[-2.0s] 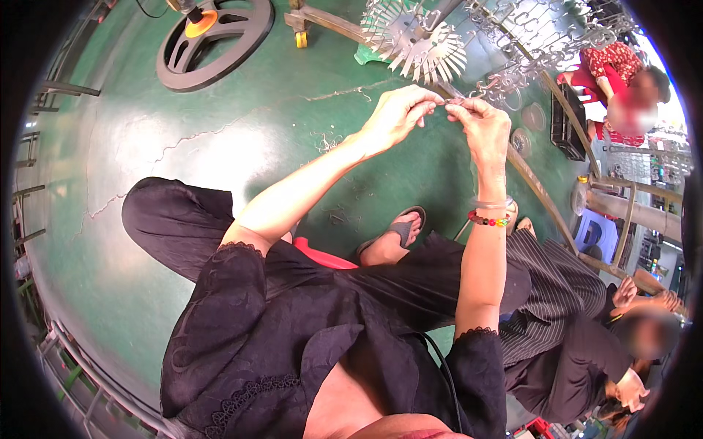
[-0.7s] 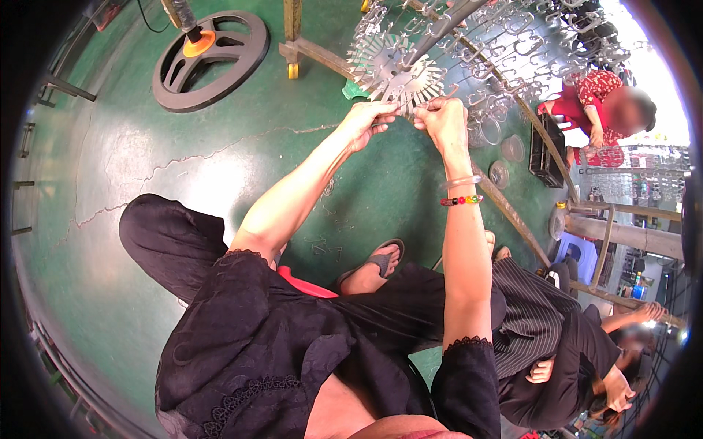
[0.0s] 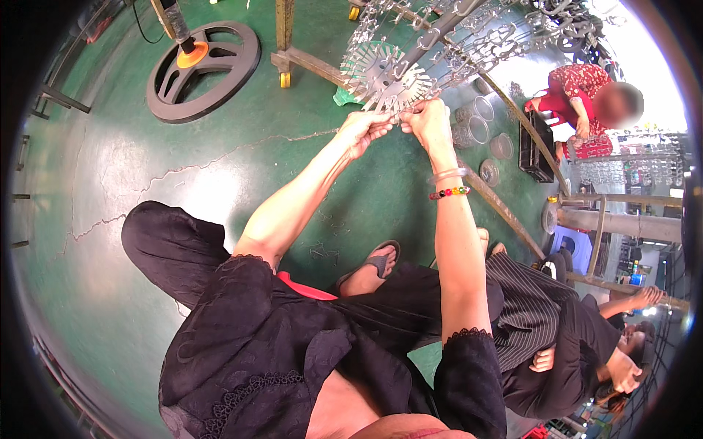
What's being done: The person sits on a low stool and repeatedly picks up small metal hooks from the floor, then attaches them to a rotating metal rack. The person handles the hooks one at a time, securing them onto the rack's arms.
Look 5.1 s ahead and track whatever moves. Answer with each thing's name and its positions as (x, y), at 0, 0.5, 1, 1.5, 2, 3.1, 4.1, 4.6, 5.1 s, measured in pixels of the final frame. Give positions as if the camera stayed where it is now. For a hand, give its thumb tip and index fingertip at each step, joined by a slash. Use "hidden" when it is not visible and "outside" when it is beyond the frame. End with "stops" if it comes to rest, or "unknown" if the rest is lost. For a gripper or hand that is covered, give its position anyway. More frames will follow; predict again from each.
round spoked metal rack: (387, 77) (388, 79) (387, 79) (391, 78) (388, 83) (389, 73) (383, 71) (433, 97) (433, 97)
chain of metal hooks: hidden hidden hidden hidden hidden hidden hidden (422, 122) (437, 129)
left hand: (387, 115)/(390, 116) (384, 113)/(388, 115) (384, 114)/(388, 116) (381, 111)/(385, 112) (379, 111)/(381, 104) (373, 96)/(379, 91) (349, 92)/(353, 87) (419, 131)/(416, 118) (423, 139)/(428, 134)
right hand: (404, 115)/(407, 114) (404, 114)/(407, 116) (404, 112)/(407, 114) (406, 115)/(410, 112) (425, 116)/(429, 109) (409, 111)/(412, 109) (395, 105)/(397, 97) (412, 134)/(414, 126) (443, 125)/(442, 116)

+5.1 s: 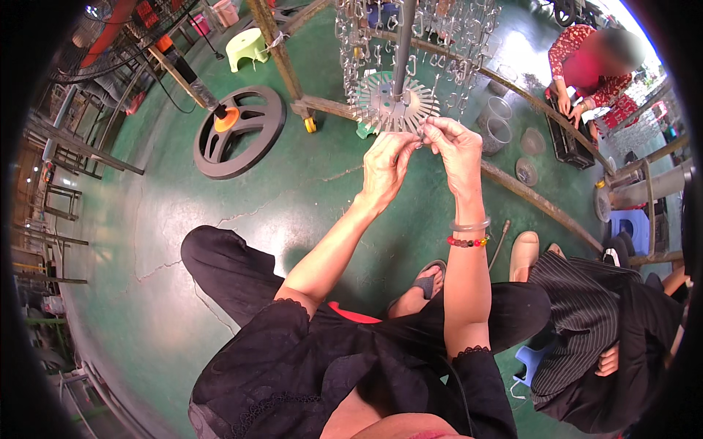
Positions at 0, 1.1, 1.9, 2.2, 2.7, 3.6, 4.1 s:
small wire hook: hidden hidden hidden hidden (360, 236) (402, 180) (400, 164)
chain of metal hooks: (424, 132) (410, 202) (420, 194) (412, 197) (420, 198) (406, 180) (428, 125)
left hand: (415, 145)/(416, 138) (405, 204)/(403, 200) (342, 289)/(341, 288) (346, 281)/(344, 281) (356, 245)/(356, 242) (399, 186)/(398, 184) (396, 161)/(394, 159)
right hand: (427, 126)/(424, 119) (415, 206)/(414, 203) (415, 198)/(415, 190) (415, 192)/(414, 188) (424, 196)/(422, 190) (408, 192)/(406, 186) (430, 143)/(432, 130)

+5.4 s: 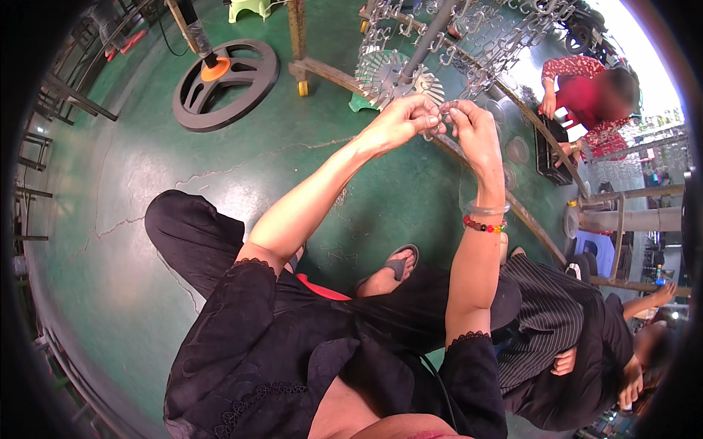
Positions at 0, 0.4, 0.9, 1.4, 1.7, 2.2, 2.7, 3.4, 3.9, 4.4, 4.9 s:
small wire hook: (438, 116) (434, 124) (421, 124) (428, 125) (430, 129) (417, 125) hidden hidden hidden hidden hidden
chain of metal hooks: (446, 114) (442, 118) (423, 122) (430, 123) (429, 133) (420, 120) hidden hidden hidden hidden hidden
left hand: (438, 119)/(439, 119) (429, 130)/(427, 128) (422, 120)/(420, 116) (427, 122)/(427, 121) (429, 125)/(430, 122) (412, 132)/(417, 132) (363, 158)/(367, 157) (338, 207)/(340, 204) (311, 201)/(311, 197) (314, 191)/(313, 188) (330, 201)/(323, 202)
right hand: (454, 112)/(445, 109) (448, 125)/(433, 113) (416, 139)/(423, 126) (432, 136)/(422, 127) (426, 142)/(423, 137) (419, 133)/(422, 133) (430, 113)/(434, 111) stops

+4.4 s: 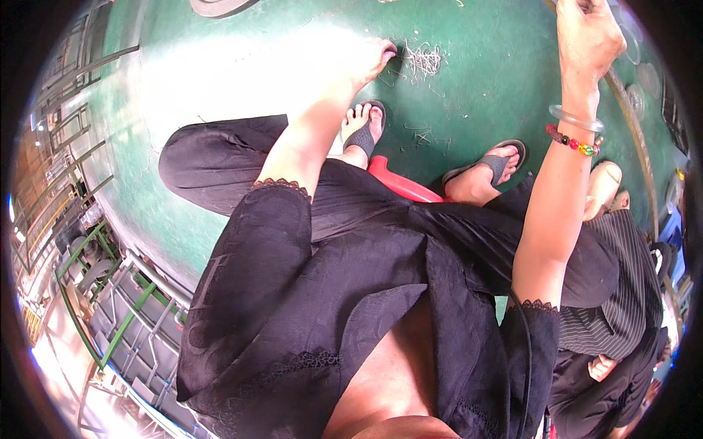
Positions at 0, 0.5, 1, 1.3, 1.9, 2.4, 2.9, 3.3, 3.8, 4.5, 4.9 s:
small wire hook: hidden hidden (389, 41) outside outside outside outside outside outside hidden hidden
left hand: (393, 55)/(392, 51) (416, 68)/(407, 68) (392, 42)/(392, 41) outside outside outside outside outside outside outside outside

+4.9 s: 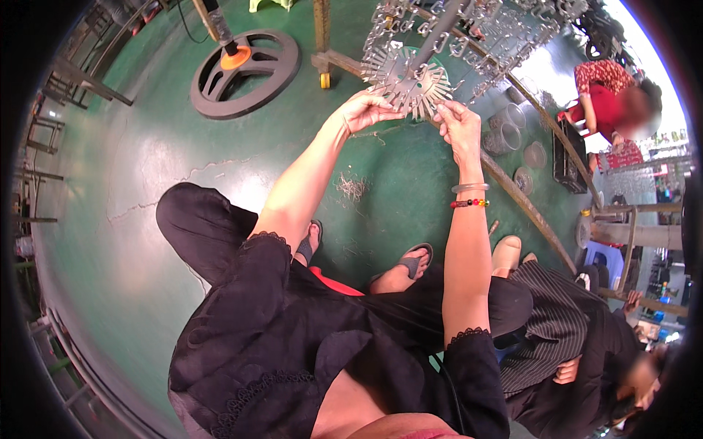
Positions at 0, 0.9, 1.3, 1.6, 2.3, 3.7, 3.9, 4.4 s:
small wire hook: hidden hidden hidden hidden (430, 131) (429, 111) (428, 108) (422, 109)
chain of metal hooks: (448, 102) hidden hidden hidden (443, 123) (437, 101) (438, 96) (433, 98)
left hand: (388, 106)/(400, 89) (372, 103)/(384, 98) (359, 205)/(361, 203) (369, 227)/(367, 223) (422, 140)/(424, 140) (408, 105)/(414, 103) stops
right hand: (439, 107)/(437, 101) (435, 103)/(433, 102) (438, 108)/(436, 107) (439, 109)/(439, 110) (446, 129)/(444, 128) (434, 107)/(437, 109) (432, 101)/(434, 103) (426, 103)/(429, 104)

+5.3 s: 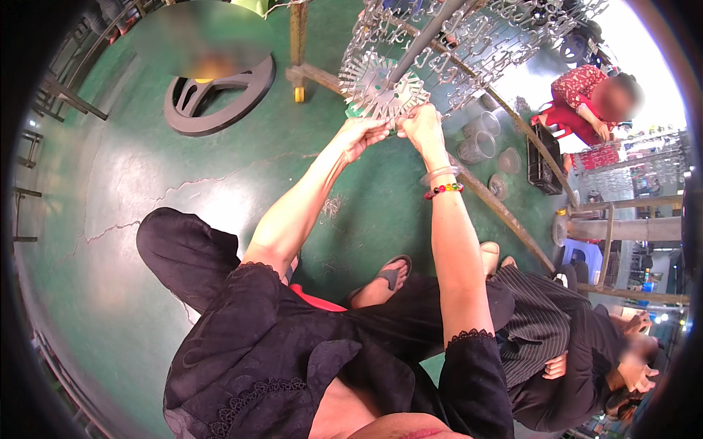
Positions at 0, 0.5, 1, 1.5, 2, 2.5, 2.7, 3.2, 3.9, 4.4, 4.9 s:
small wire hook: hidden hidden hidden hidden (390, 206) (409, 165) (366, 227) hidden hidden hidden hidden
bunch of wire hooks: (331, 206) (331, 206) (331, 206) (331, 206) (331, 206) (331, 206) (331, 206) (331, 206) (331, 206) (331, 206) (326, 193)
left hand: (381, 121)/(387, 122) (368, 150)/(373, 146) (346, 248)/(343, 244) (344, 236)/(351, 231) (384, 208)/(383, 205) (404, 171)/(406, 168) (358, 228)/(360, 226) (315, 221)/(308, 218) (293, 200)/(291, 197) (319, 202)/(320, 193) (308, 194)/(308, 192)
right hand: (402, 120)/(405, 124) (407, 141)/(409, 139) (441, 260)/(438, 246) (436, 214)/(433, 201) (425, 124)/(429, 115) (425, 121)/(426, 119) (442, 118)/(445, 117) (441, 124)/(442, 122) stops

